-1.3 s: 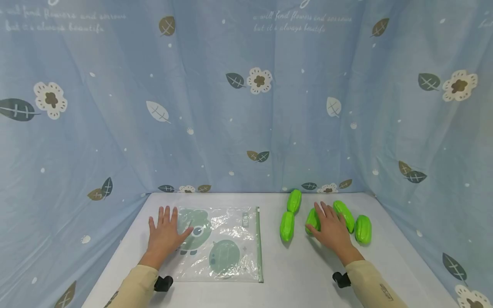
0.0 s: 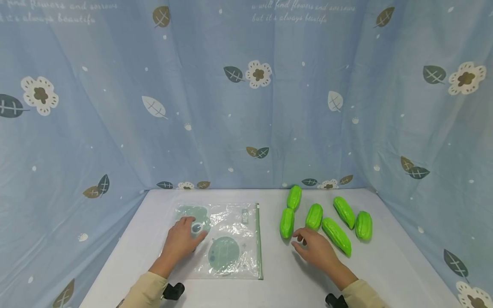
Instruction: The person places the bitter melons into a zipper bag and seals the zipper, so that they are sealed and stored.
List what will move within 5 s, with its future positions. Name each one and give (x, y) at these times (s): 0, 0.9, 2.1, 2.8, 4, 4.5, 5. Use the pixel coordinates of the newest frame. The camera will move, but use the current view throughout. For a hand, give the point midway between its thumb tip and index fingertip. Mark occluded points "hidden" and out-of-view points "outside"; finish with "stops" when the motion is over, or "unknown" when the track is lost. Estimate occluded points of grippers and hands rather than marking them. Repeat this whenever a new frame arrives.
left hand: (195, 228) (200, 244) (232, 238) (245, 233) (250, 235) (248, 239) (250, 240)
right hand: (291, 243) (273, 247) (255, 243) stops

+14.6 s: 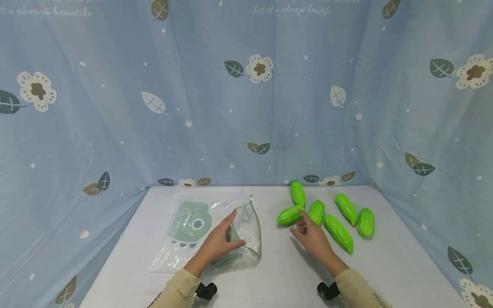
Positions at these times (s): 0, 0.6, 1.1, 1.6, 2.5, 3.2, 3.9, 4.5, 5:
green bitter melon: (290, 216) (290, 215) (288, 214) (286, 214) (286, 215) (287, 222) (287, 234) stops
right hand: (294, 221) (296, 216) (289, 213) (286, 212) (285, 213) (285, 220) (285, 233) stops

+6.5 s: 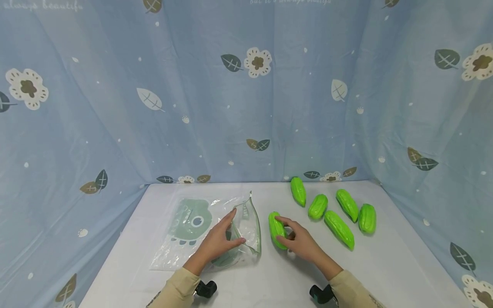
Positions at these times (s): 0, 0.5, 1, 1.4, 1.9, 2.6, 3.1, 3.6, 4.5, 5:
green bitter melon: (277, 230) (270, 231) (263, 230) (259, 228) (257, 227) (255, 228) (252, 227) (249, 227) stops
right hand: (273, 229) (266, 230) (259, 230) (255, 227) (253, 226) (252, 226) (251, 225) (248, 226) (247, 226) (256, 227)

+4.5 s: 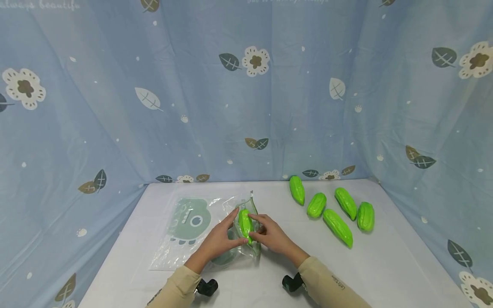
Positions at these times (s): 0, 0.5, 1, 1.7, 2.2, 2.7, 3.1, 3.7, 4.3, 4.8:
right hand: (246, 225) (255, 226) (269, 228) (288, 228) (308, 227) (322, 224) (331, 220) (336, 221) (334, 226) (330, 228)

